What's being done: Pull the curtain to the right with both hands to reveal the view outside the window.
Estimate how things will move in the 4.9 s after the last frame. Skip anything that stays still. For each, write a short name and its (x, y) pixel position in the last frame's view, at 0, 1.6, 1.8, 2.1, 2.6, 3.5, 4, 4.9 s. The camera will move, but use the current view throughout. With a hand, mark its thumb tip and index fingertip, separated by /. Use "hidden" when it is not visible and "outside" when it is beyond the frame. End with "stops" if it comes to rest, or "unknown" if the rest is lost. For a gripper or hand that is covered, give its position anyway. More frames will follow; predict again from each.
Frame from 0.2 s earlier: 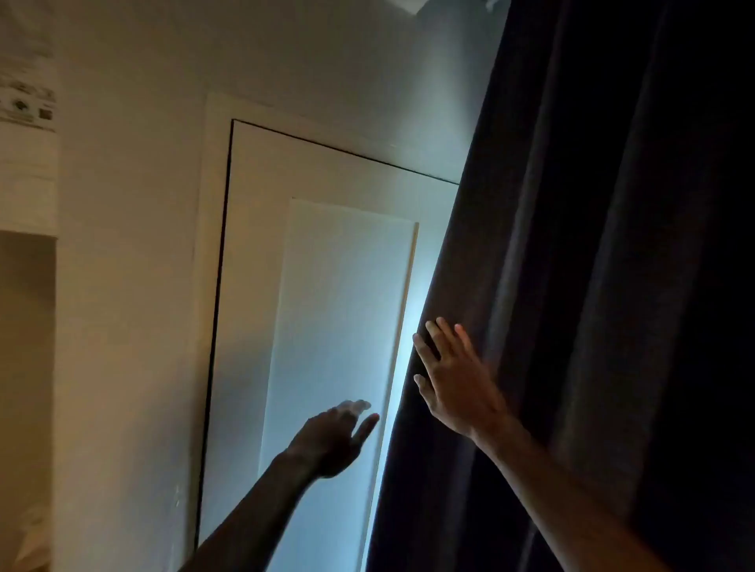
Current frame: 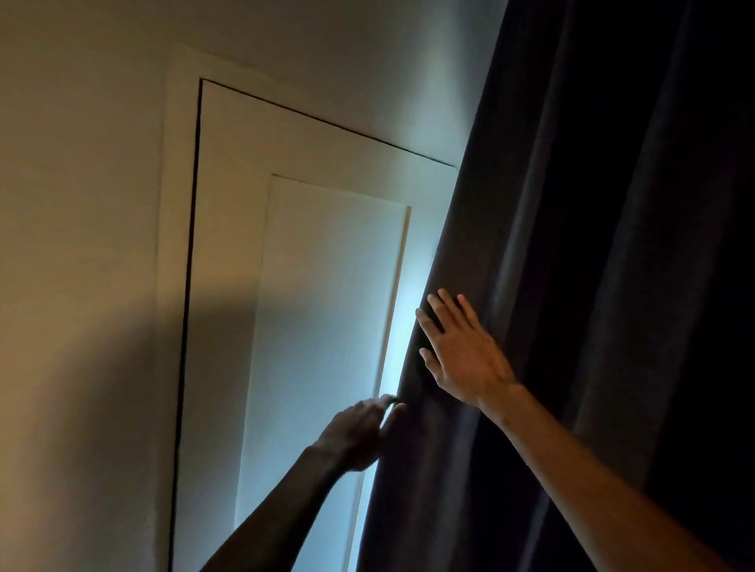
dark gray curtain: (578, 289) (623, 343) (618, 346) (627, 370) outside hidden hidden hidden
right hand: (419, 348)/(420, 306) (461, 332)/(474, 322) (459, 334)/(478, 342) (446, 339)/(473, 353) (555, 382)/(596, 402) unknown

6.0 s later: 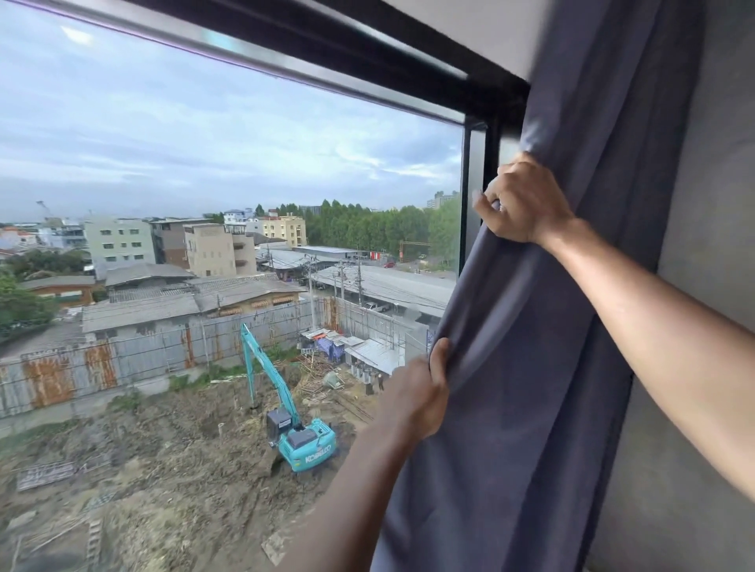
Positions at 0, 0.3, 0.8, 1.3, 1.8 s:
dark gray curtain: (549, 318) (556, 319) (568, 328) (569, 332) (579, 330)
left hand: (444, 337)/(441, 377) (438, 359)/(436, 395) (435, 376)/(431, 421) (400, 426)/(395, 451) (346, 447)/(338, 450)
right hand: (478, 189)/(506, 215) (471, 207)/(498, 231) (465, 217)/(504, 243) (440, 261)/(482, 272) (452, 296)/(473, 313)

